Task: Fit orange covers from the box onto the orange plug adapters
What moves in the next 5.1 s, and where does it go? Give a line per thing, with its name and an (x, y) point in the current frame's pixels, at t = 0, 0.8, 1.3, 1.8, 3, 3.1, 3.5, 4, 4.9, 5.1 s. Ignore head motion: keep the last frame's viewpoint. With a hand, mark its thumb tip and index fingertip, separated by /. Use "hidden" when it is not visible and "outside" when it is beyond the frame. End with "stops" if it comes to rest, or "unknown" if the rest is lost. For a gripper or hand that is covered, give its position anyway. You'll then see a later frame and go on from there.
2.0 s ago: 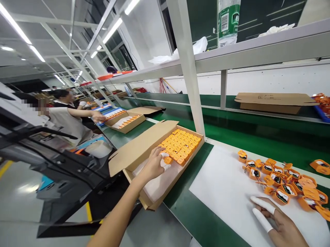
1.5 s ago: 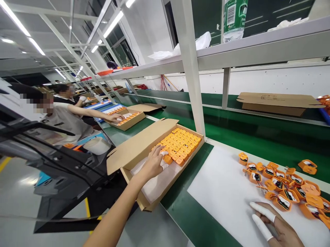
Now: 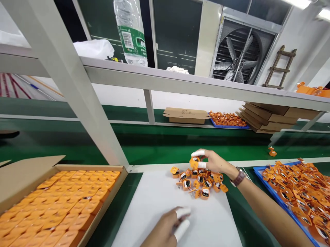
orange plug adapter: (195, 163) (191, 211) (193, 215) (192, 207) (192, 212) (193, 212) (193, 211) (192, 208) (191, 217) (188, 212)
left hand: (187, 222)/(192, 215) (193, 212)/(188, 196) (197, 222)/(197, 215) (193, 210)/(190, 204) (192, 222)/(194, 210) (192, 223)/(194, 209) (192, 221)/(195, 208) (195, 219)/(195, 209) (190, 219)/(190, 209) (182, 210)/(185, 204)
right hand: (196, 164)/(191, 156) (196, 215)/(190, 206) (200, 215)/(194, 208) (200, 214)/(195, 203) (195, 220)/(189, 209) (194, 222)/(189, 212) (192, 221)/(189, 213) (193, 216)/(189, 210) (196, 217)/(190, 214) (196, 213)/(190, 212)

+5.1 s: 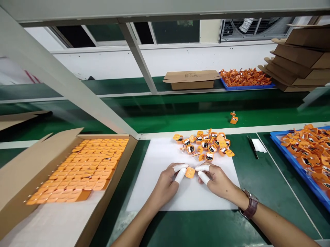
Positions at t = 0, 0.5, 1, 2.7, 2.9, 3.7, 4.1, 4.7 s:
orange plug adapter: (190, 173) (189, 172) (61, 193) (87, 196) stops
orange plug adapter: (234, 119) (234, 119) (234, 119) (234, 119) (225, 127) (145, 196) (175, 185) (182, 173)
left hand: (184, 170)/(188, 166) (192, 178)/(190, 167) (66, 199)/(56, 186) (187, 184)/(184, 192) (185, 183)/(186, 189) (186, 174)/(191, 161) (196, 178)/(198, 165) (194, 178)/(195, 163)
right hand: (198, 174)/(193, 172) (198, 173)/(194, 172) (198, 177)/(196, 174) (200, 125)/(203, 123) unknown

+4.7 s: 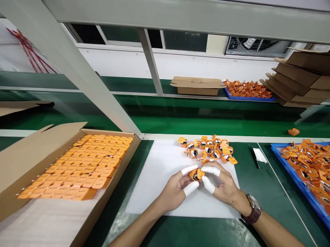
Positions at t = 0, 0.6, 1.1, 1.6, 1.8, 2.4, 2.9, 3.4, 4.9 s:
orange plug adapter: (196, 175) (193, 177) (192, 175) (189, 176) stops
left hand: (199, 183)/(199, 168) (198, 183)/(197, 169) (196, 184)/(193, 168) (195, 183)/(193, 168) (195, 183)/(196, 167) (195, 183)/(195, 169) (192, 184)/(193, 170) (191, 179)/(197, 176) (193, 179)/(195, 169)

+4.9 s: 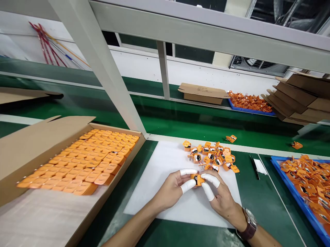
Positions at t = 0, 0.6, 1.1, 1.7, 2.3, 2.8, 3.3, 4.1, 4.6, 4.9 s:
orange plug adapter: (197, 180) (198, 184) (196, 190) (194, 188) (193, 194) (192, 195) (191, 194) (194, 194) (193, 196) (191, 194)
orange plug adapter: (232, 139) (232, 139) (232, 139) (232, 139) (199, 133) (173, 153) (182, 153) stops
orange plug adapter: (297, 145) (297, 145) (297, 145) (297, 145) (297, 145) (297, 145) (254, 134) (230, 128) (172, 146) (175, 147)
left hand: (198, 182)/(199, 173) (197, 188)/(199, 175) (198, 196)/(198, 184) (197, 194)/(197, 185) (195, 200)/(200, 193) (193, 201)/(200, 194) (193, 201)/(198, 196) (195, 201)/(200, 192) (195, 202)/(200, 195) (193, 200)/(199, 195)
right hand: (206, 186)/(202, 175) (201, 188)/(197, 175) (199, 195)/(192, 183) (196, 194)/(190, 183) (200, 137)/(199, 133) (182, 152)/(178, 156) (217, 132)/(213, 125) (230, 131)/(227, 126) (182, 147)/(176, 147) (180, 149)/(180, 151)

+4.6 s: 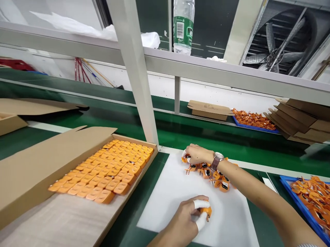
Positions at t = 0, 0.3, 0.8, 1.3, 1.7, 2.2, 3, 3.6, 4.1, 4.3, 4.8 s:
orange plug adapter: (206, 211) (204, 209) (203, 202) (208, 210) (210, 202) (200, 191) (148, 195) (110, 198) (115, 200) stops
left hand: (208, 218)/(212, 210) (206, 216)/(212, 211) (205, 206)/(204, 196) (211, 212)/(211, 205) (209, 213)/(209, 193) (198, 188)/(203, 193) unknown
right hand: (193, 161)/(187, 161) (192, 163)/(191, 164) (210, 195)/(201, 184) (209, 211)/(204, 196) (214, 202)/(207, 190) (215, 199)/(207, 190) (212, 211)/(211, 209) (215, 216)/(206, 198) (209, 209)/(203, 201) stops

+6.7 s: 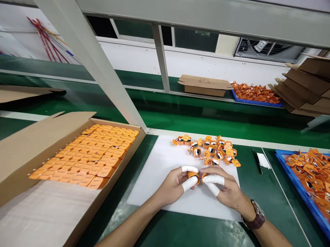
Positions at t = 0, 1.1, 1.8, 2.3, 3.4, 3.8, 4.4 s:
orange plug adapter: (194, 178) (199, 176) (200, 176) (200, 175) (51, 161) (15, 191) (22, 187)
left hand: (199, 180)/(198, 174) (199, 178)/(201, 170) (201, 182)/(205, 174) (200, 176)/(202, 170) (62, 168)/(54, 152) (23, 195)/(27, 188) (6, 191)/(7, 178)
right hand: (210, 183)/(202, 182) (204, 182)/(201, 174) (203, 181)/(197, 171) (205, 181)/(199, 169) (207, 186)/(202, 174) (208, 187)/(202, 176) unknown

